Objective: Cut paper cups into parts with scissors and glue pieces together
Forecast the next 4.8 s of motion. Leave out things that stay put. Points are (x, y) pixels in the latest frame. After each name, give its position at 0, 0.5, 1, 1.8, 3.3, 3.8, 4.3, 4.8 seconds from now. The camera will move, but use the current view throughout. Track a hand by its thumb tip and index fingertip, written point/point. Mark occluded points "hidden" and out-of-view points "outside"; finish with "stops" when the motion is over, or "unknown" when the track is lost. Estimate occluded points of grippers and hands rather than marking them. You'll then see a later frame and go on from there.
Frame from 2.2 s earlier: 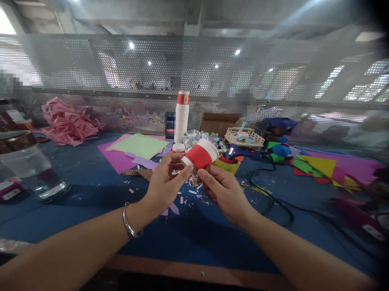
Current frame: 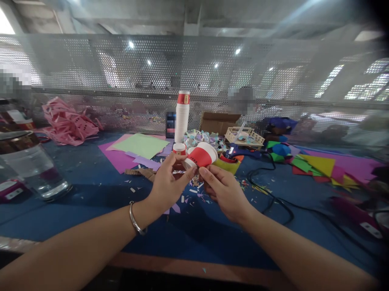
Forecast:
left hand: (197, 168)/(191, 161) (191, 159)/(189, 161) (191, 160)/(187, 162) (192, 161)/(188, 156) (191, 161)/(187, 162) (191, 160)/(185, 159) (193, 166)/(188, 157) (196, 167)/(189, 159)

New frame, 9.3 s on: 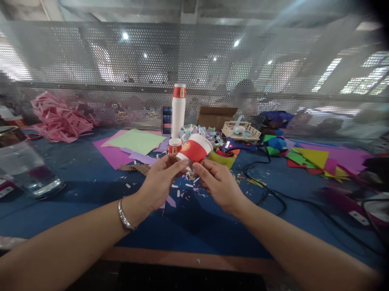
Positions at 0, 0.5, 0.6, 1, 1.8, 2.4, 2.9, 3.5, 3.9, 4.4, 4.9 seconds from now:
left hand: (190, 159)/(186, 156) (190, 162)/(189, 152) (189, 162)/(189, 151) (189, 161)/(184, 144) (189, 160)/(183, 142) (190, 166)/(187, 143) (189, 160)/(185, 146) (189, 157)/(191, 147) (188, 160)/(186, 143) (185, 156)/(184, 144) (189, 160)/(186, 150)

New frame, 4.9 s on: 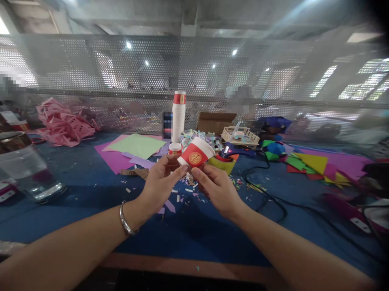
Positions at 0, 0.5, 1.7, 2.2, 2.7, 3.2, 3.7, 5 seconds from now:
red and white paper cup: (196, 155) (195, 154) (190, 152) (193, 158) (196, 167) (189, 149) (189, 148) (196, 152)
small dark scissors: (191, 173) (192, 173) (201, 173) (201, 175) (200, 176) (196, 168) stops
left hand: (189, 165)/(186, 155) (188, 164)/(183, 152) (179, 164)/(191, 144) (183, 171)/(201, 152) (188, 182)/(202, 156) (184, 163)/(173, 145) (182, 159)/(172, 146) (191, 168)/(181, 158)
right hand: (194, 168)/(200, 182) (193, 169)/(197, 182) (201, 170)/(196, 146) (201, 170)/(193, 148) (199, 171)/(190, 155) (195, 168)/(198, 181) (195, 166)/(197, 179) (196, 167)/(201, 180)

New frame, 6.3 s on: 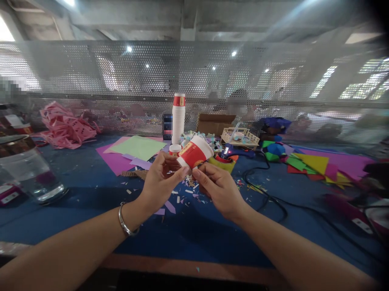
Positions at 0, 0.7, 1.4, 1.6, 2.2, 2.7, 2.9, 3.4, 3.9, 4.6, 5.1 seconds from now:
left hand: (189, 168)/(177, 163) (191, 171)/(179, 165) (191, 173)/(180, 167) (191, 175)/(181, 168) (191, 174)/(181, 167) (192, 175)/(180, 165) (192, 177)/(182, 165) (188, 165)/(181, 161) (191, 170)/(184, 164) (188, 166)/(178, 156) (193, 172)/(183, 161)

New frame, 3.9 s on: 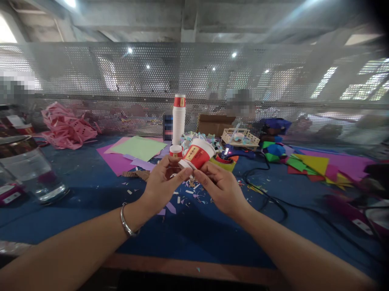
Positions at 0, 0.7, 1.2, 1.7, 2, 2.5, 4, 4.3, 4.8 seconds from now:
red and white paper cup: (198, 155) (199, 155) (201, 157) (204, 189) stops
small dark scissors: (195, 171) (194, 171) (194, 172) (195, 169) (201, 167) (198, 165) (198, 167) (203, 167) (206, 172)
round white paper cup base: hidden (182, 162) (185, 166) (180, 163) (181, 162) (184, 166) (185, 167) (188, 167) (191, 171)
left hand: (191, 170)/(184, 164) (188, 167)/(178, 157) (193, 173)/(183, 162) (187, 167)/(179, 155) (181, 166)/(179, 151) (180, 167)/(188, 155) (180, 162)/(191, 153) (192, 175)/(191, 158) (194, 181)/(194, 161)
right hand: (194, 172)/(203, 183) (194, 172)/(199, 181) (193, 173)/(201, 183) (196, 169)/(202, 179) (199, 164)/(203, 174) (196, 169)/(200, 174) (196, 172)/(202, 175) (201, 164)/(203, 172) (194, 176)/(196, 177)

